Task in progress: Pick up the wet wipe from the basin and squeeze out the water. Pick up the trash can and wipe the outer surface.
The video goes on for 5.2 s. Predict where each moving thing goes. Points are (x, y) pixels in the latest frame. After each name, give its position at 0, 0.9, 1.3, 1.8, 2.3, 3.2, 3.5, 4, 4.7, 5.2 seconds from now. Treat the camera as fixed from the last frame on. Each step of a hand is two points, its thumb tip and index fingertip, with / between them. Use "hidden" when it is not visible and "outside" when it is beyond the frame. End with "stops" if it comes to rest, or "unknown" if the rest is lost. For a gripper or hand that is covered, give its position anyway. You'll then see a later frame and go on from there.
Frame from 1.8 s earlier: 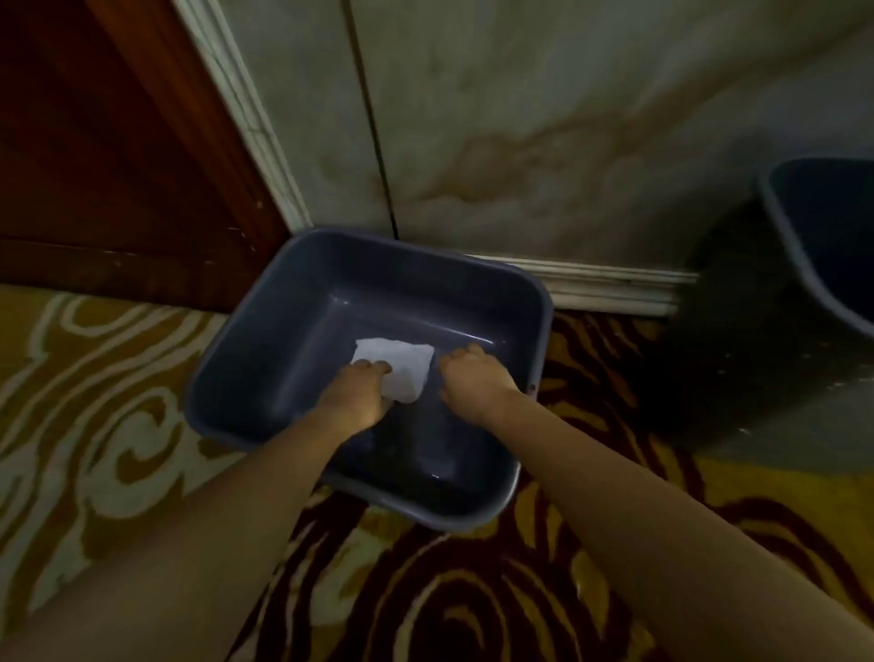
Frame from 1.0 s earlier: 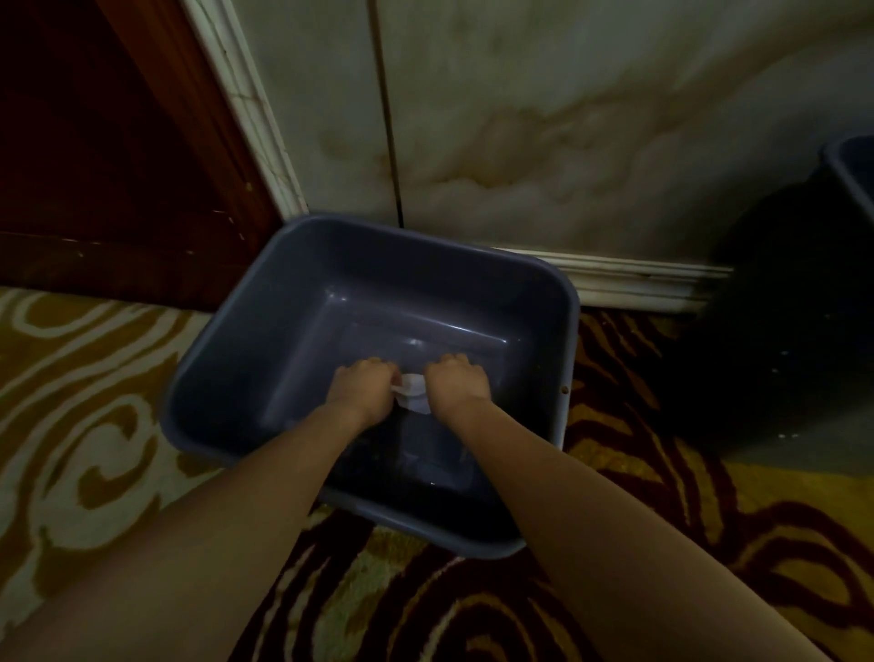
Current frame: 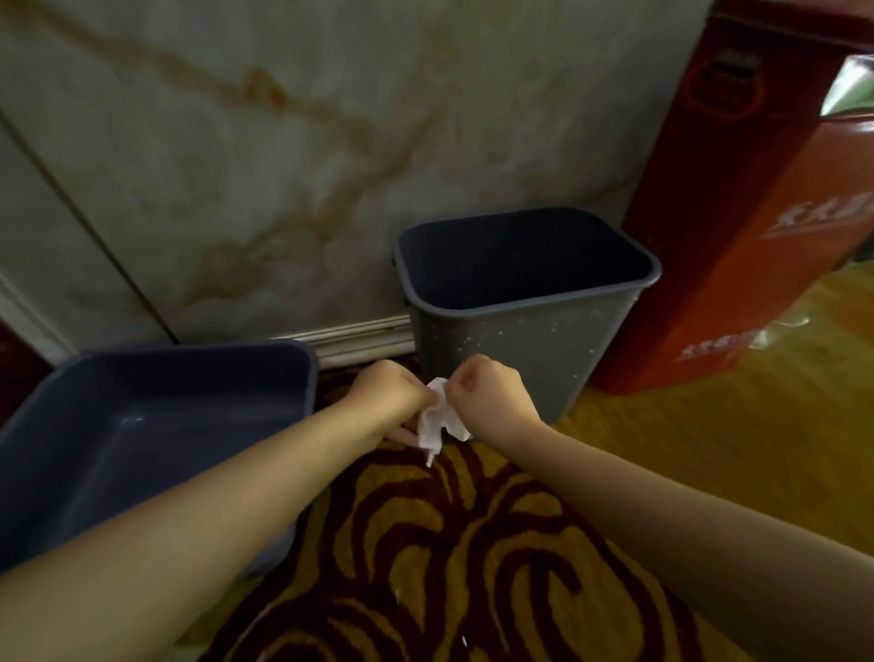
white wet wipe: (438, 419) (577, 372) (628, 346) (532, 233) (528, 301) (486, 354) (507, 305) (426, 307) (419, 413) (523, 374)
gray plastic trash can: (519, 311) (519, 311) (507, 331) (504, 378) (498, 401) (480, 402) (474, 405) (485, 403) (488, 413) (485, 418)
left hand: (437, 399)/(441, 405) (538, 266)/(550, 239) (527, 285)/(503, 308) (448, 255)/(434, 289) (415, 304)/(417, 333) (381, 328)/(399, 345) (376, 335)/(393, 359) (361, 309)/(406, 355) (386, 368)/(401, 371) (385, 359)/(403, 371)
right hand: (450, 375)/(451, 386) (598, 353)/(583, 371) (656, 335)/(636, 355) (530, 245)/(535, 243) (530, 322)/(528, 307) (492, 369)/(486, 362) (512, 319)/(501, 312) (428, 325)/(424, 323) (426, 436)/(413, 425) (534, 386)/(519, 378)

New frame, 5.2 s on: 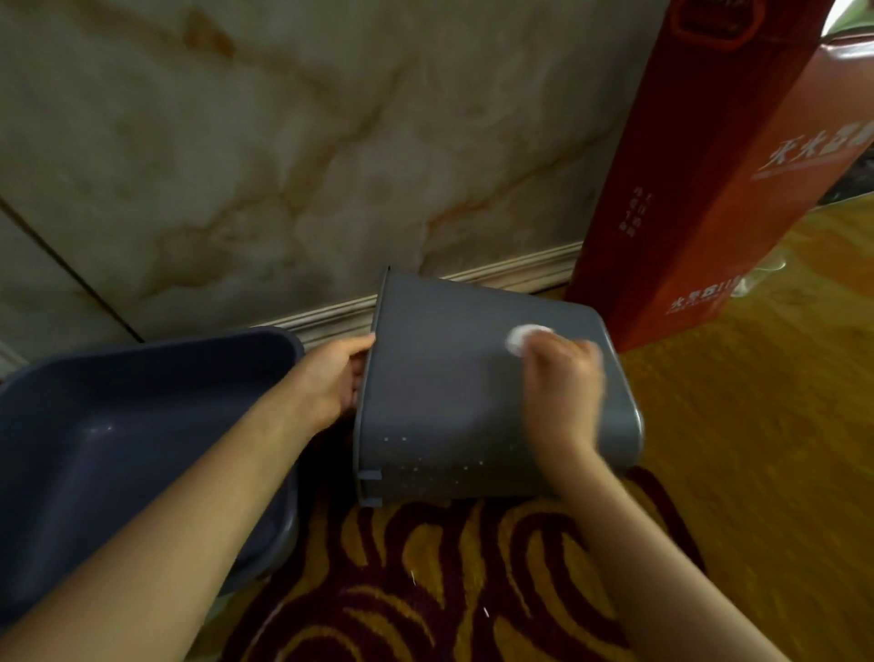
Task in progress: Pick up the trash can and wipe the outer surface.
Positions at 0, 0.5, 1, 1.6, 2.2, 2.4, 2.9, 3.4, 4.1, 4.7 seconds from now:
white wet wipe: (526, 338) (584, 371) (442, 401) (607, 371) (601, 392) (647, 382) (501, 380) (637, 393) (571, 359) (538, 194)
gray plastic trash can: (485, 389) (488, 396) (519, 394) (507, 395) (507, 403) (503, 399) (515, 401) (512, 356) (483, 316) (492, 329)
left hand: (378, 337)/(398, 348) (385, 351)/(400, 348) (412, 331)/(429, 333) (417, 330)/(430, 320) (402, 348)/(418, 342) (400, 350)/(418, 341) (416, 345)/(433, 344) (445, 305)/(447, 311) (406, 299)/(424, 287) (421, 329)/(438, 293)
right hand: (539, 350)/(522, 343) (598, 378)/(583, 367) (433, 430)/(434, 404) (604, 386)/(613, 368) (591, 401)/(596, 396) (649, 375)/(651, 380) (509, 389)/(501, 383) (640, 390)/(638, 393) (566, 369)/(567, 359) (550, 197)/(544, 200)

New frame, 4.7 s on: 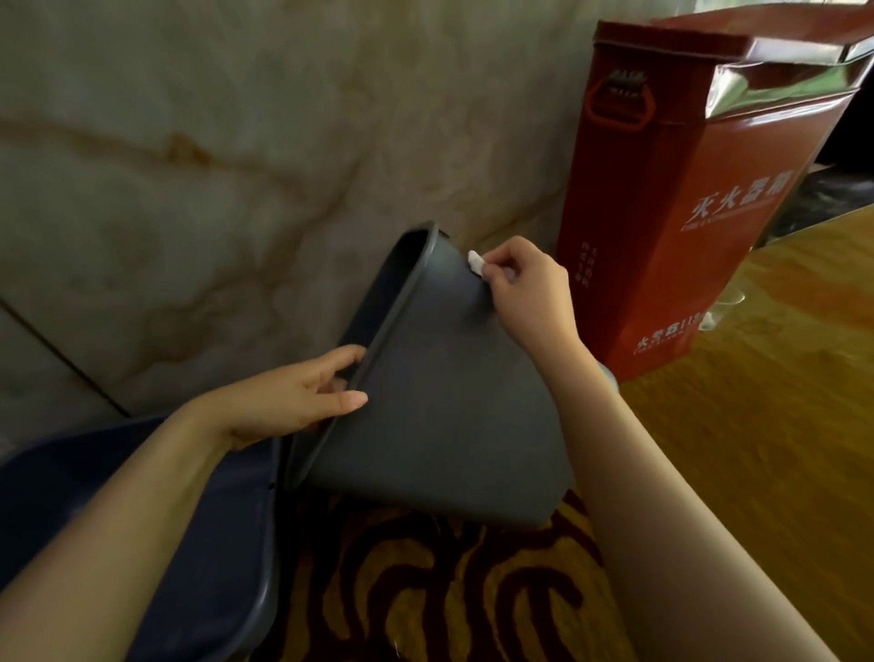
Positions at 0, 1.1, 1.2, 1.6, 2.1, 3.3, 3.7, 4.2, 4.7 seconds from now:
white wet wipe: (478, 263) (397, 355) (401, 369) (590, 363) (412, 393) (420, 361) (388, 388) (374, 371) (567, 345)
gray plastic trash can: (444, 389) (484, 379) (474, 390) (465, 388) (470, 385) (474, 387) (477, 387) (487, 392) (473, 402)
left hand: (375, 394)/(393, 359) (379, 351)/(408, 361) (373, 364)/(399, 372) (367, 357)/(389, 360) (366, 348)/(387, 355) (361, 335)/(385, 338) (363, 337)/(384, 329) (350, 324)/(397, 344) (364, 336)/(397, 352)
right hand: (489, 265)/(484, 268) (409, 361)/(397, 358) (414, 383)/(402, 374) (594, 380)/(589, 370) (413, 415)/(408, 406) (437, 364)/(426, 349) (399, 400)/(387, 390) (387, 373)/(378, 365) (573, 346)/(565, 343)

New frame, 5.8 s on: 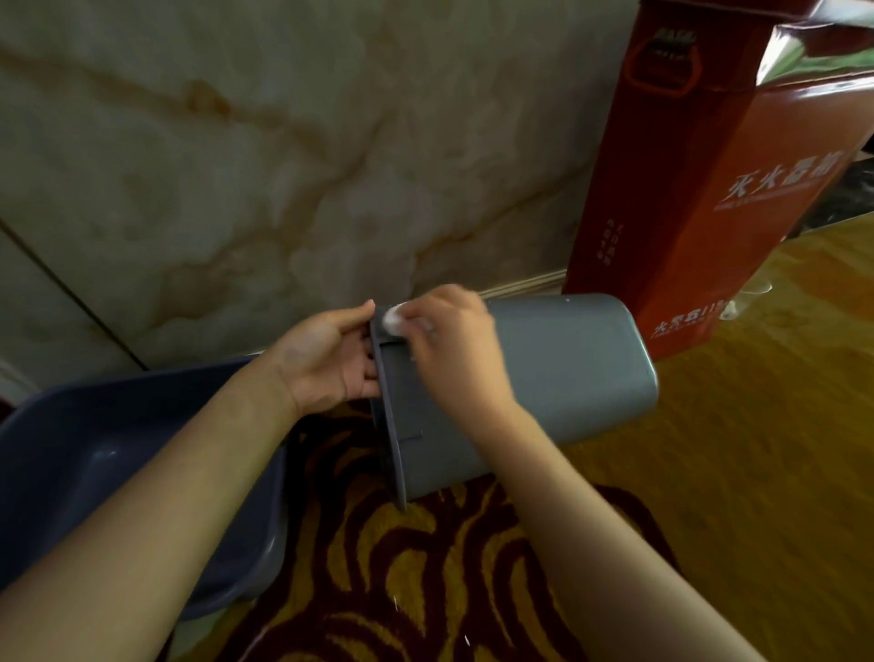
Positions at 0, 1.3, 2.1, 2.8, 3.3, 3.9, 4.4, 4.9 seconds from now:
white wet wipe: (395, 319) (539, 325) (396, 334) (545, 368) (446, 382) (352, 394) (476, 347) (486, 369)
gray plastic trash can: (508, 386) (498, 414) (455, 379) (447, 397) (459, 408) stops
left hand: (377, 304)/(411, 323) (390, 313)/(405, 320) (379, 303)/(417, 326) (367, 340)/(391, 343) (360, 401)/(384, 390) (332, 346)/(361, 349) (347, 347)/(370, 350) (346, 342)/(372, 345)
right hand: (411, 318)/(398, 319) (547, 323)/(539, 322) (398, 348)/(390, 338) (551, 372)/(544, 365) (470, 387)/(451, 377) (370, 392)/(357, 392) (494, 350)/(479, 346) (499, 379)/(487, 373)

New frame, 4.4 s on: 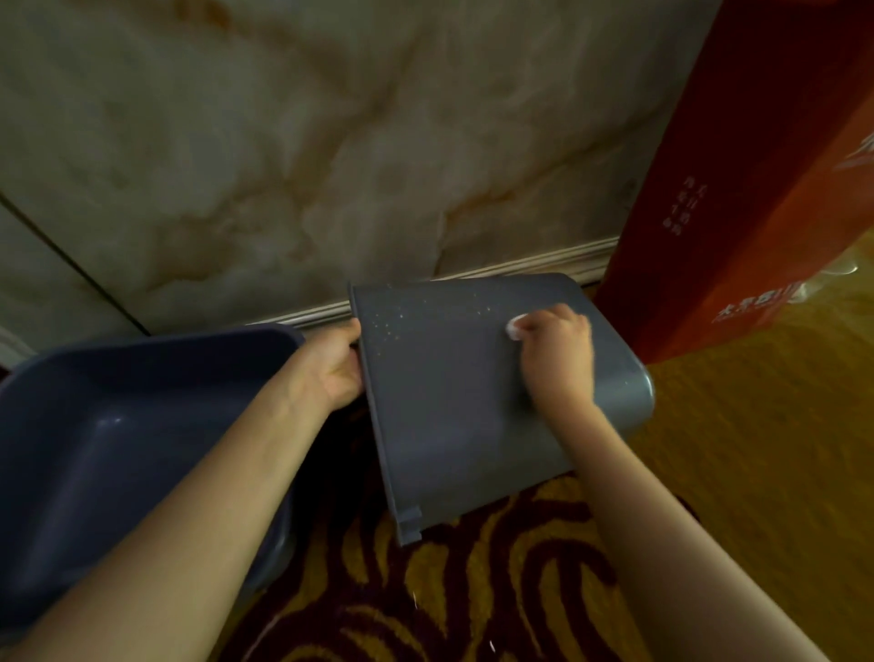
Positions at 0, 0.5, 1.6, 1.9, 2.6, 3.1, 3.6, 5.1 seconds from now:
white wet wipe: (516, 328) (531, 355) (441, 288) (403, 290) (593, 315) (526, 339) (393, 286) (347, 330)
gray plastic trash can: (485, 393) (489, 394) (515, 372) (513, 391) (496, 396) (499, 397) (514, 394) (479, 377)
left hand: (368, 322)/(394, 326) (367, 316)/(396, 320) (398, 286)/(424, 279) (390, 299)/(412, 286) (372, 312)/(397, 295) (371, 314)/(396, 303) (379, 312)/(410, 304) (296, 245)/(383, 286)
right hand: (538, 332)/(519, 326) (545, 368)/(532, 361) (451, 304)/(445, 297) (414, 310)/(399, 310) (599, 324)/(588, 312) (532, 364)/(518, 354) (409, 311)/(392, 296) (359, 349)/(344, 341)

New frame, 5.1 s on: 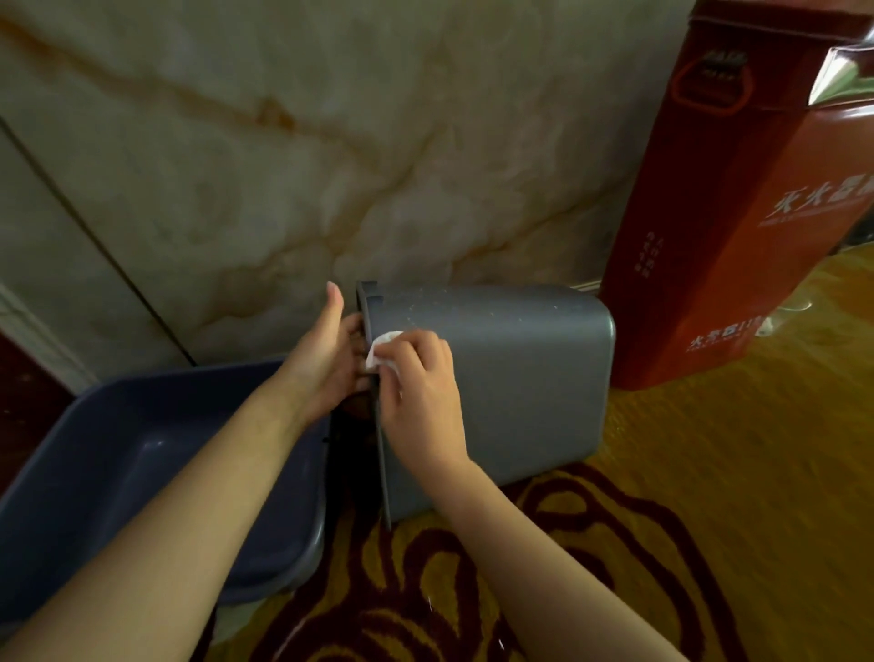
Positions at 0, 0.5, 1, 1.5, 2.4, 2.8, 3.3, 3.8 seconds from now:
white wet wipe: (382, 349) (533, 324) (581, 309) (474, 341) (434, 343) (543, 338) (393, 339) (602, 343)
gray plastic trash can: (485, 389) (485, 400) (486, 401) (495, 409) (504, 405) (500, 410) (509, 408) (499, 408)
left hand: (342, 286)/(407, 317) (379, 323)/(402, 315) (381, 304)/(410, 309) (380, 315)/(410, 322) (383, 324)/(416, 332) (382, 325)/(403, 334) (381, 318)/(405, 330) (398, 310)/(417, 322)
right hand: (392, 364)/(380, 358) (536, 335)/(526, 324) (587, 321)/(578, 306) (493, 340)/(481, 337) (445, 345)/(426, 341) (553, 333)/(547, 329) (408, 334)/(394, 331) (617, 341)/(602, 334)

